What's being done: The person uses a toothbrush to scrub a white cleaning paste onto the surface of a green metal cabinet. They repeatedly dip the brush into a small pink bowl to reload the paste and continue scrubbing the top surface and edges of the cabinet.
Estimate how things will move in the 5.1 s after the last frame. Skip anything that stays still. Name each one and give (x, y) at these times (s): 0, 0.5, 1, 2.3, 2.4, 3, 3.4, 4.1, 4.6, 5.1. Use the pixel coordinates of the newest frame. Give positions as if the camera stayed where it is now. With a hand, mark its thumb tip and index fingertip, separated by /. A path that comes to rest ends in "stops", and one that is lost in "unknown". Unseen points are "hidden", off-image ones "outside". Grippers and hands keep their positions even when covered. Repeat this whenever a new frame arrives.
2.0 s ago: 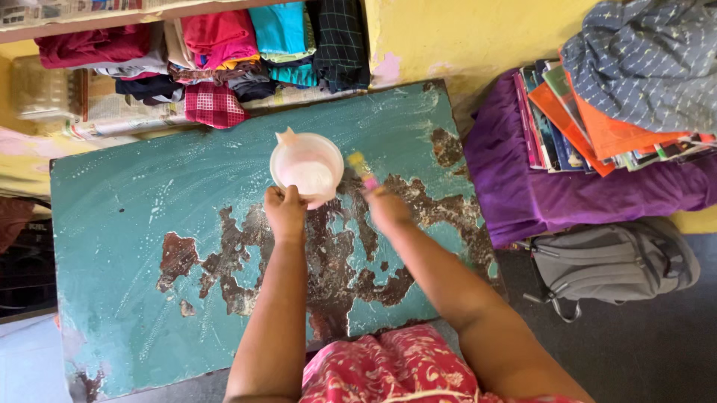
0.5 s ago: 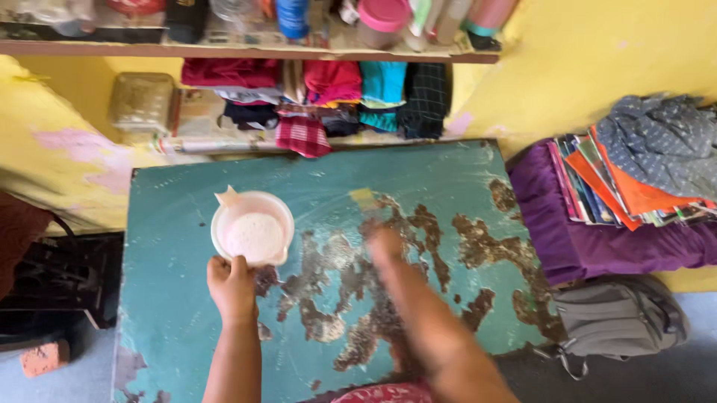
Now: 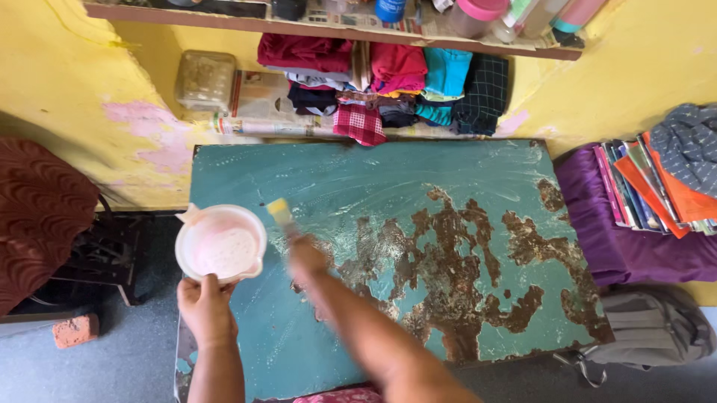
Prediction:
small pink plastic bowl: (221, 244) (153, 275) (106, 345) (171, 286) (153, 291) (101, 329) (122, 307) (163, 261) (232, 243) (309, 209)
yellow and pink toothbrush: (289, 227) (451, 207) (259, 227) (234, 258) (270, 232) (363, 213) (222, 281) (247, 258) (394, 216) (489, 206)
left hand: (212, 274)/(206, 275) (151, 307)/(146, 307) (103, 384)/(97, 386) (161, 314)/(161, 321) (147, 320)/(147, 326) (97, 361)/(96, 368) (117, 340)/(115, 349) (157, 295)/(152, 304) (220, 269)/(216, 277) (297, 236)/(292, 243)
right hand: (298, 239)/(307, 242) (442, 208)/(442, 216) (260, 228)/(272, 243) (253, 259)/(241, 256) (287, 234)/(276, 230) (352, 221)/(356, 225) (235, 284)/(243, 278) (261, 271)/(255, 261) (391, 230)/(390, 218) (484, 216)/(486, 208)

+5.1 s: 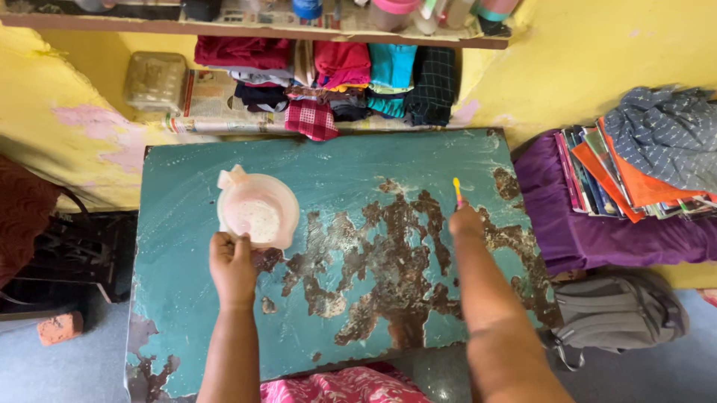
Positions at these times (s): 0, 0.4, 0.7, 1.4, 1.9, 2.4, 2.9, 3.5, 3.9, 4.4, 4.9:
small pink plastic bowl: (258, 210) (366, 211) (402, 212) (394, 206) (399, 203) (412, 194) (419, 199) (395, 199) (349, 207) (268, 216) (191, 227)
yellow and pink toothbrush: (459, 199) (398, 207) (432, 203) (499, 199) (469, 192) (464, 200) (469, 219) (408, 225) (502, 205) (475, 214) (270, 249)
left hand: (246, 237)/(241, 245) (351, 225)/(346, 229) (381, 221)/(378, 223) (376, 217)/(373, 222) (383, 217)/(379, 220) (396, 211)/(394, 214) (404, 214)/(401, 217) (380, 223)/(378, 223) (338, 230)/(334, 232) (254, 244)/(251, 248) (180, 255)/(176, 257)
right hand: (454, 210)/(457, 201) (412, 209)/(402, 208) (450, 204)/(442, 204) (503, 208)/(498, 209) (475, 206)/(468, 210) (478, 205)/(475, 218) (486, 233)/(478, 218) (421, 232)/(420, 231) (460, 213)/(455, 217) (454, 221)/(452, 218) (279, 258)/(282, 261)

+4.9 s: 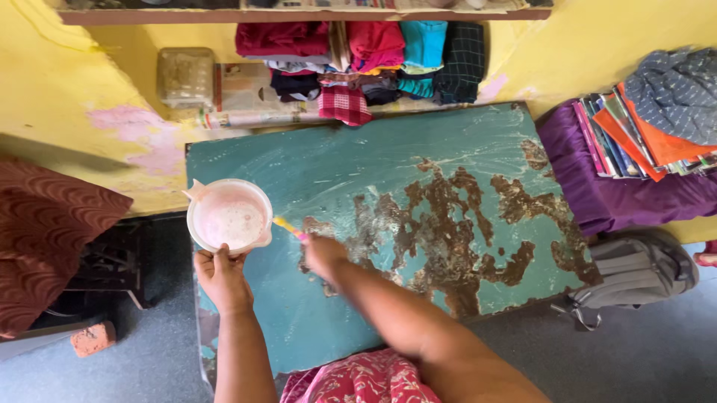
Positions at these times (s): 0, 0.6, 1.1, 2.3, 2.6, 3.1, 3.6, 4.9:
small pink plastic bowl: (230, 216) (189, 224) (145, 266) (104, 312) (148, 278) (172, 261) (125, 285) (120, 310)
yellow and pink toothbrush: (299, 234) (302, 222) (406, 196) (297, 194) (199, 260) (206, 253) (267, 275) (257, 216)
left hand: (221, 244)/(218, 246) (182, 257)/(179, 258) (143, 300)/(137, 298) (103, 347)/(101, 348) (139, 312)/(135, 315) (164, 291)/(166, 292) (123, 317)/(123, 314) (111, 345)/(112, 342)
right hand: (309, 242)/(311, 245) (310, 239)/(313, 235) (400, 208)/(404, 211) (303, 207)/(304, 206) (219, 256)/(224, 250) (221, 249)/(227, 244) (273, 270)/(281, 267) (282, 225)/(256, 214)

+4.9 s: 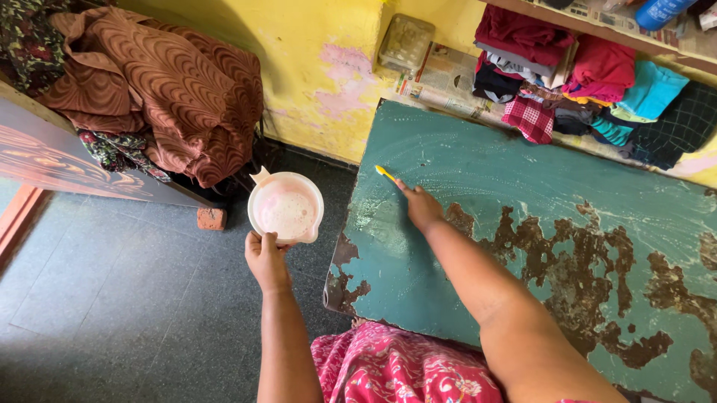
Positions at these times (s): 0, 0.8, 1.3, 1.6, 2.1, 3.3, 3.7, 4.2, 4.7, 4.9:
small pink plastic bowl: (286, 208) (312, 200) (341, 195) (351, 185) (346, 184) (357, 183) (373, 180) (377, 180) (449, 199) (476, 204)
yellow and pink toothbrush: (397, 181) (371, 235) (428, 206) (415, 212) (425, 210) (515, 223) (464, 224) (539, 235) (584, 253) (580, 249)
left hand: (271, 232)/(271, 230) (295, 224)/(295, 224) (322, 215)/(321, 217) (330, 205)/(330, 206) (326, 202)/(325, 206) (337, 201)/(336, 204) (351, 199)/(348, 203) (356, 202)/(357, 200) (426, 216)/(424, 218) (453, 221)/(450, 222)
right hand: (414, 198)/(397, 179) (400, 257)/(377, 237) (435, 229)/(430, 206) (421, 224)/(418, 218) (432, 235)/(429, 207) (514, 245)/(515, 234) (470, 246)/(470, 223) (532, 250)/(535, 243) (583, 271)/(585, 251) (575, 261)/(573, 257)

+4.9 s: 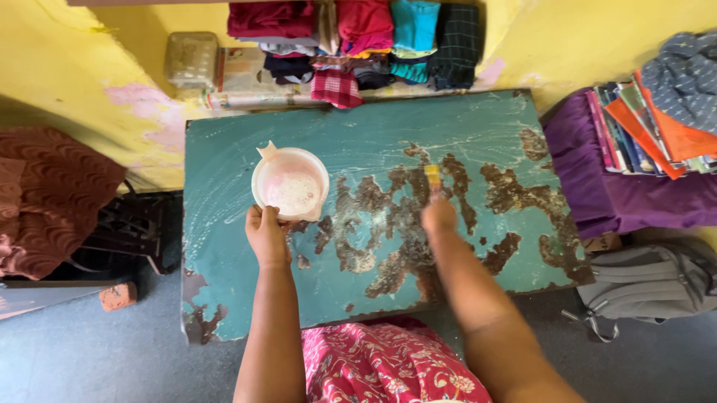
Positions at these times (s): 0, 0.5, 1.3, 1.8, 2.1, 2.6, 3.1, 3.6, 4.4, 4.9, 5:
small pink plastic bowl: (290, 185) (348, 162) (411, 135) (435, 133) (420, 132) (387, 136) (363, 162) (391, 197) (357, 192) (335, 185) (334, 182)
yellow and pink toothbrush: (435, 188) (489, 181) (544, 175) (509, 177) (549, 182) (519, 182) (423, 195) (401, 206) (411, 209) (505, 192) (460, 190)
left hand: (273, 207)/(271, 210) (330, 183)/(330, 188) (393, 153)/(391, 154) (415, 151)/(413, 152) (401, 149)/(399, 150) (368, 156)/(366, 158) (341, 178)/(341, 182) (370, 207)/(368, 211) (337, 204)/(337, 206) (314, 198)/(315, 202) (313, 197)/(316, 199)
right hand: (433, 200)/(434, 197) (491, 198)/(492, 174) (539, 197)/(548, 175) (515, 181)/(501, 205) (544, 195)/(549, 189) (518, 193)/(514, 200) (427, 204)/(425, 189) (406, 210)/(409, 210) (417, 220)/(410, 213) (503, 199)/(502, 192) (461, 198)/(454, 209)

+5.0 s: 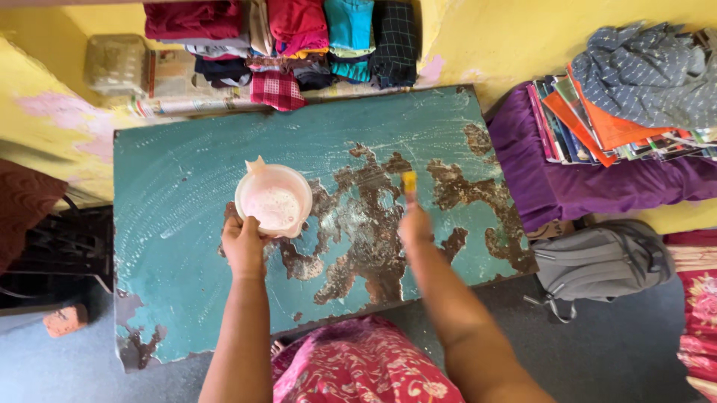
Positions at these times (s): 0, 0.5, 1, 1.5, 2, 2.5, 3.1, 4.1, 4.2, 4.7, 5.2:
small pink plastic bowl: (273, 200) (227, 209) (189, 220) (146, 243) (117, 251) (110, 259) (118, 258) (98, 266) (94, 271) (92, 287) (112, 286)
yellow and pink toothbrush: (410, 195) (435, 197) (300, 222) (278, 226) (353, 205) (271, 225) (232, 262) (350, 223) (364, 220) (185, 244) (158, 274)
left hand: (251, 217)/(255, 219) (208, 232)/(208, 237) (167, 243)/(168, 249) (128, 267)/(131, 266) (100, 279)/(101, 282) (93, 287)/(94, 292) (101, 286)/(103, 287) (84, 296)/(82, 304) (81, 303)/(80, 309) (80, 315)/(79, 323) (107, 305)/(105, 318)
right hand: (411, 203)/(406, 214) (426, 197)/(427, 198) (303, 228)/(303, 231) (281, 245)/(283, 240) (352, 209)/(352, 203) (278, 239)/(277, 229) (251, 273)/(249, 268) (351, 244)/(356, 243) (361, 235)/(365, 235) (188, 253)/(202, 257) (160, 275)/(158, 269)

